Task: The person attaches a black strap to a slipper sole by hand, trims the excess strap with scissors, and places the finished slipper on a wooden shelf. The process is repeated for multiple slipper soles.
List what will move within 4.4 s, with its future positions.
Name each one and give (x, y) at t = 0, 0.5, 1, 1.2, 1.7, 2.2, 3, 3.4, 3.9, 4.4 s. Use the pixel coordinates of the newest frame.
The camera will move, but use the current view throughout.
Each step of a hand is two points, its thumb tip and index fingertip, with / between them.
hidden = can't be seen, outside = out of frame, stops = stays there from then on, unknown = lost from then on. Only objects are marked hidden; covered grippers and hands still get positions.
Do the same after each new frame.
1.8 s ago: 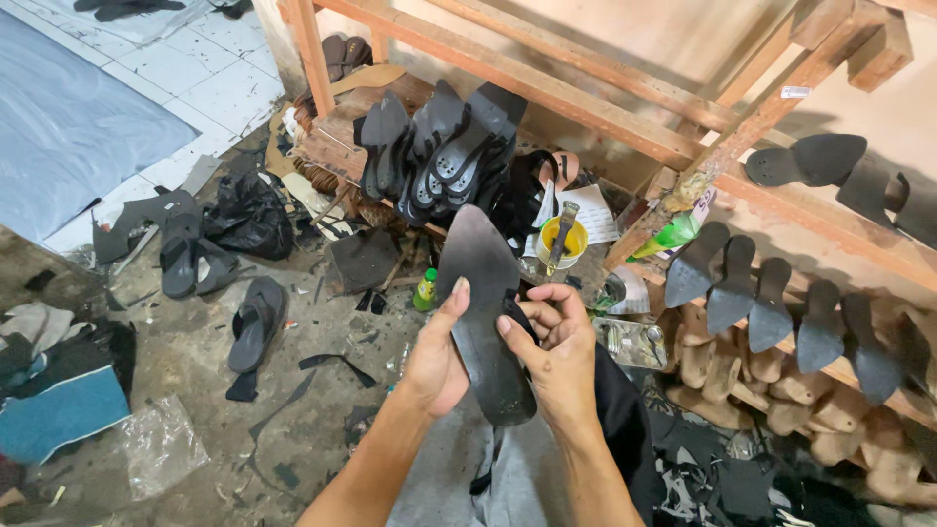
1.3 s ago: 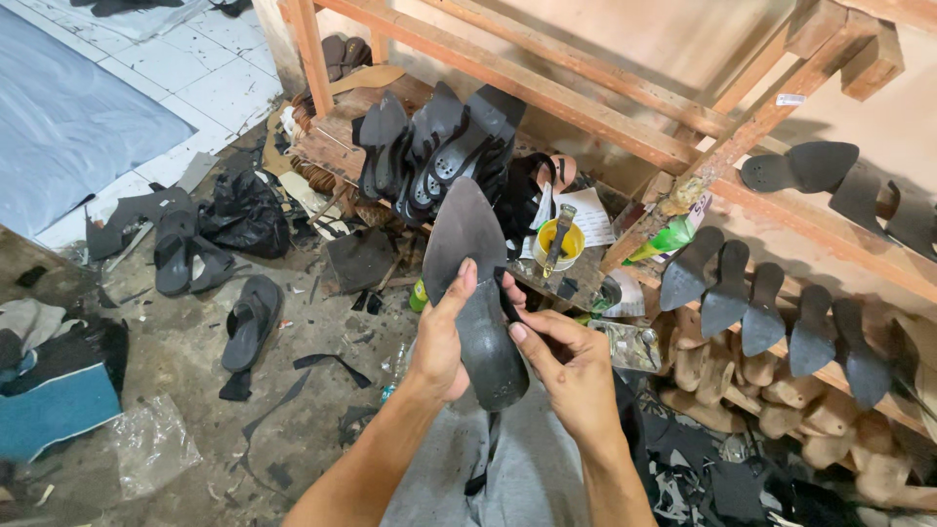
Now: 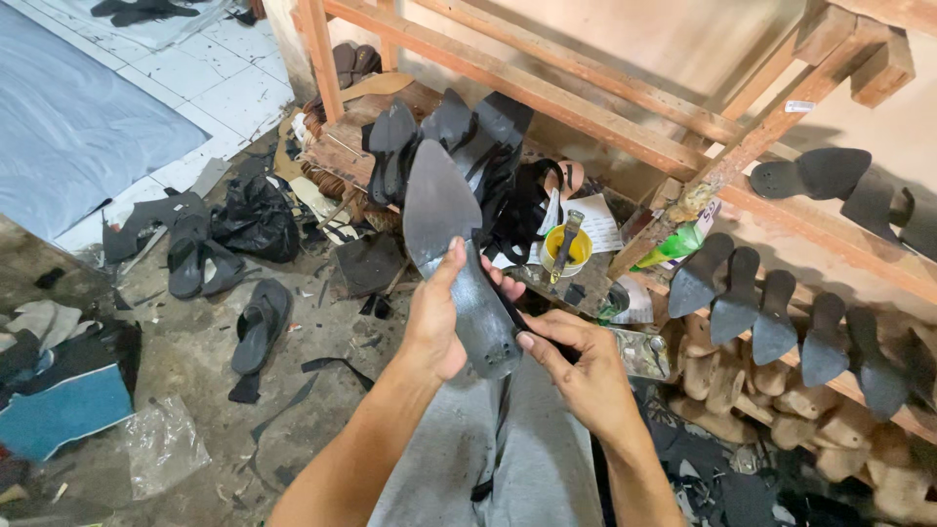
black pointed slipper sole: (461, 261) (431, 255) (433, 296) (451, 369) (476, 393) (480, 377) (479, 387) (476, 382) (481, 363) (502, 382)
black strap: (530, 325) (530, 337) (542, 337) (569, 282) (564, 293) (518, 332) (514, 357) (520, 364) (535, 366) (547, 355)
left hand: (453, 242)/(481, 267) (407, 216)/(440, 245) (413, 274)/(445, 278) (472, 304)/(498, 307) (498, 333)/(502, 326) (479, 307)/(481, 303) (447, 280)/(491, 308) (424, 268)/(472, 296) (440, 282)/(477, 299) (483, 367)/(501, 338)
right hand: (522, 342)/(517, 319) (532, 355)/(528, 329) (525, 330)/(533, 308) (577, 300)/(564, 282) (583, 304)/(571, 288) (525, 369)/(527, 335) (509, 373)/(506, 349) (523, 381)/(518, 367) (514, 372)/(506, 356) (552, 368)/(544, 349)

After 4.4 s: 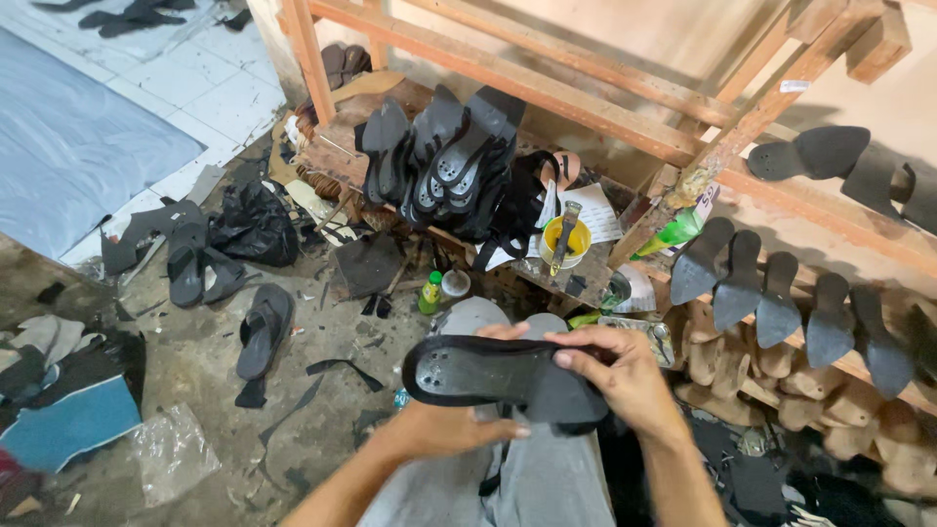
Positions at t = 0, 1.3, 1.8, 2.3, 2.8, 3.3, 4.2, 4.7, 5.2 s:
black pointed slipper sole: (505, 378) (486, 289) (497, 305) (467, 362) (450, 354) (466, 343) (430, 340) (494, 313) (507, 322)
black strap: (549, 348) hidden (541, 341) (517, 318) (489, 319) (525, 319) (514, 305) (555, 338) (555, 338)
red-handled scissors: hidden hidden (588, 344) (597, 303) (541, 419) (529, 408) (554, 482) outside hidden
left hand: (486, 364)/(502, 334) (493, 316)/(494, 278) (507, 350)/(515, 295) (475, 333)/(477, 360) (459, 326)/(463, 351) (475, 343)/(476, 325) (436, 312)/(452, 314) (488, 327)/(494, 302) (494, 334)/(508, 308)
right hand: (555, 361)/(547, 343) outside (548, 337)/(542, 339) (554, 315)/(563, 317) (540, 433)/(534, 451) (510, 432)/(538, 417) (523, 477)/(528, 482) (509, 396)/(514, 365) (510, 342)/(510, 342)

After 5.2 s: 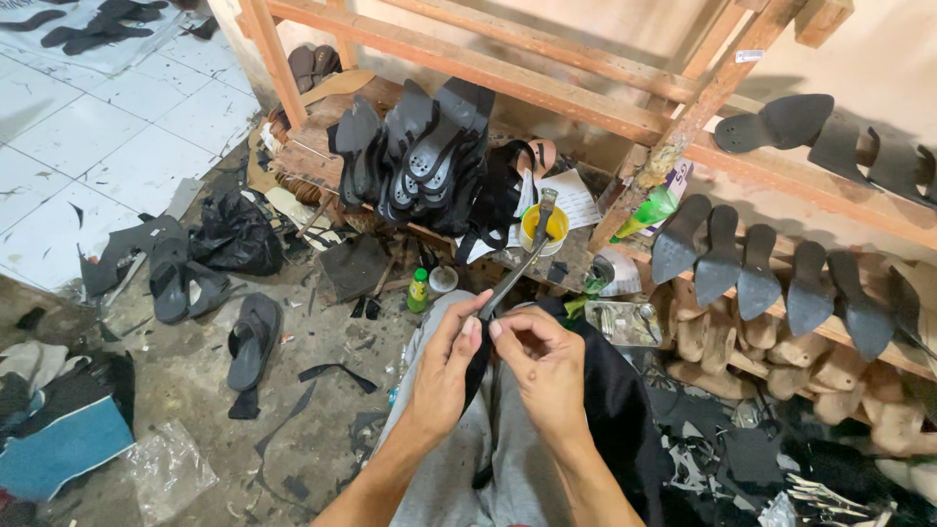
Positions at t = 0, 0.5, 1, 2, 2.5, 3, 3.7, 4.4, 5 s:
black pointed slipper sole: (488, 312) (493, 339) (455, 292) (404, 287) (462, 379) (463, 362) (452, 325) (446, 291) (463, 315)
left hand: (474, 324)/(487, 297) (472, 316)/(495, 321) (443, 285)/(456, 277) (383, 283)/(381, 265) (477, 348)/(485, 335) (475, 317)/(475, 308) (444, 275)/(445, 267) (423, 248)/(401, 209) (450, 268)/(421, 229)
right hand: (492, 331)/(492, 332) (505, 295)/(507, 284) (495, 274)/(479, 270) (480, 344)/(455, 351) (497, 275)/(509, 285) (499, 239)/(490, 267) (474, 323)/(456, 318) (473, 347)/(463, 319) (494, 292)/(486, 311)

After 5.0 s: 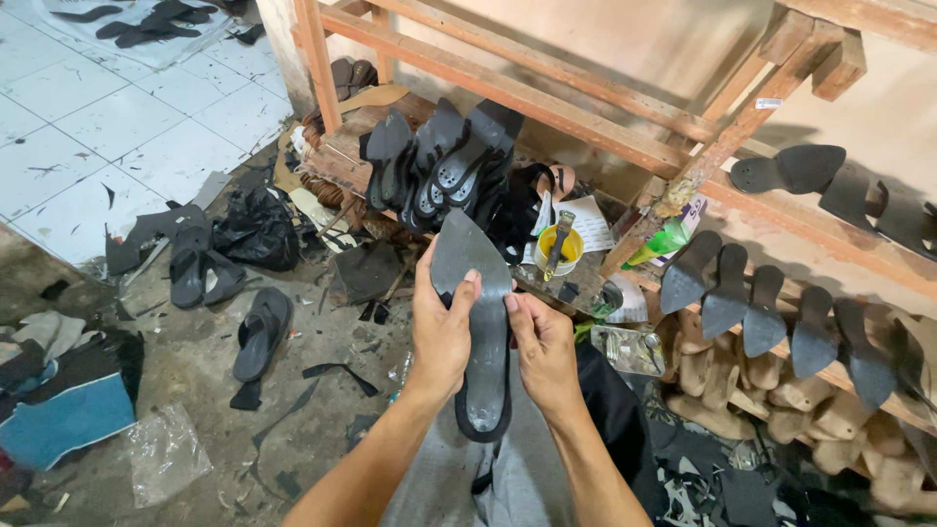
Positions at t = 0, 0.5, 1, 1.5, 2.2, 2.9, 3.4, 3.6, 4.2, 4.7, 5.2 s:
black pointed slipper sole: (477, 322) (445, 283) (496, 393) (491, 351) (471, 322) (465, 315) (484, 334) (496, 323) (479, 307) (475, 335) (487, 324)
left hand: (471, 275)/(446, 236) (432, 258)/(386, 217) (491, 346)/(482, 361) (484, 317)/(493, 308) (457, 300)/(460, 288) (438, 292)/(453, 286) (464, 316)/(474, 304) (477, 314)/(477, 299) (434, 260)/(387, 243) (459, 306)/(451, 277) (458, 291)/(470, 296)
right hand: (509, 303)/(499, 321) (483, 366)/(470, 379) (541, 304)/(547, 318) (529, 280)/(514, 279) (493, 349)/(485, 363) (474, 354)/(469, 351) (517, 295)/(515, 299) (548, 289)/(540, 298) (522, 338)/(506, 320) (493, 325)/(491, 322) (515, 314)/(510, 323)

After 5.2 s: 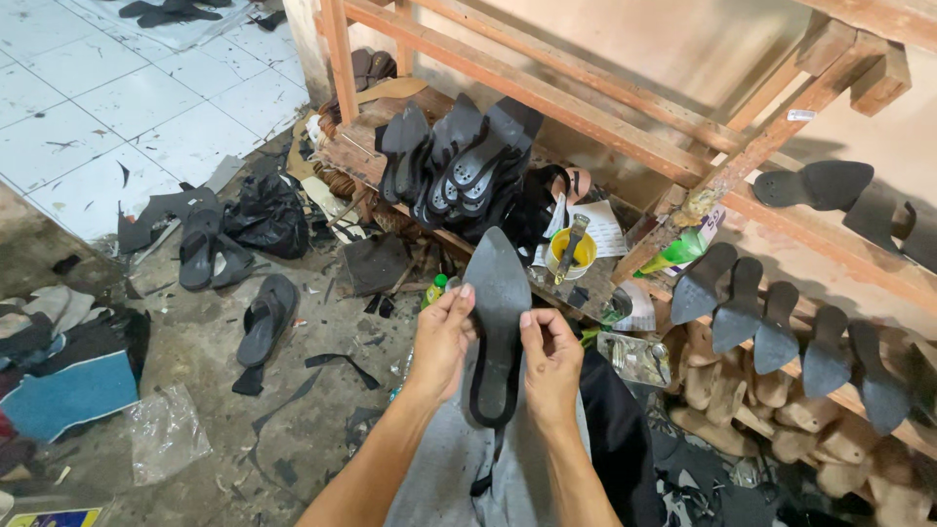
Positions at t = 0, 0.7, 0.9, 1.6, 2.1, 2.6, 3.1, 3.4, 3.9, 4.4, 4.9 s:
black pointed slipper sole: (495, 325) (552, 309) (564, 277) (630, 78) (619, 102) stops
black pointed slipper sole: (814, 184) (814, 184) (814, 184) (814, 184) (814, 184) (814, 184) (814, 184) (814, 184) (817, 182) (774, 219) (574, 298)
black strap: hidden hidden hidden (548, 342) (558, 334) (622, 312) (653, 351) (764, 312) (831, 297) (856, 288) (676, 337)
left hand: (467, 289)/(479, 295) (528, 330)/(535, 312) (525, 330)/(532, 319) (620, 140)/(616, 104) (537, 332)/(534, 334) (543, 277)/(557, 274) (581, 351)/(599, 353) (603, 393)/(626, 400) (780, 209)/(796, 154) (734, 279)/(733, 246) (571, 334)/(561, 289)
right hand: (524, 316)/(518, 325) (594, 312)/(575, 299) (615, 302)/(589, 284) (569, 357)/(575, 349) (582, 334)/(588, 318) (693, 373)/(697, 349) (713, 365)/(708, 354) (821, 272)/(836, 256) (918, 262)/(924, 241) (862, 296)/(869, 280) (639, 358)/(663, 336)

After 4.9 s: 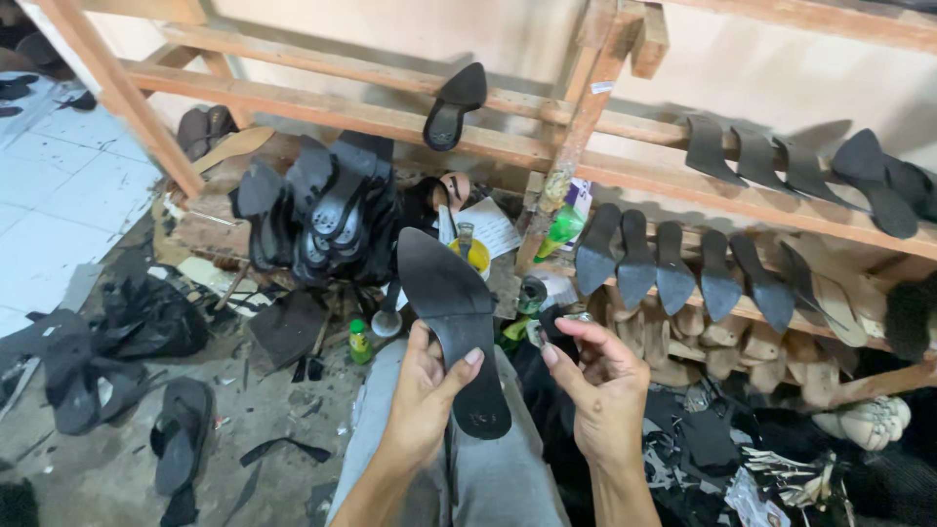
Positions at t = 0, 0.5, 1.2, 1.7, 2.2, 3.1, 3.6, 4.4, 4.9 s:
black pointed slipper sole: (457, 325) (399, 352) (398, 355) (393, 372) (367, 362) (295, 350) (269, 357) (244, 361) (418, 448)
black strap: (559, 334) (466, 404) (473, 397) (461, 388) (453, 381) (422, 370) (415, 380) (410, 388) (498, 340)
left hand: (476, 354)/(455, 310) (416, 358)/(418, 329) (412, 359)/(410, 331) (403, 356)/(400, 340) (375, 324)/(420, 325) (282, 302)/(324, 311) (242, 318)/(286, 313) (211, 327)/(258, 319) (355, 379)/(419, 374)
right hand: (547, 354)/(561, 324) (449, 388)/(451, 367) (442, 381)/(449, 360) (434, 394)/(466, 323) (437, 398)/(436, 360) (453, 401)/(438, 373) (426, 423)/(424, 391) (422, 420)/(414, 395) (479, 346)/(469, 324)

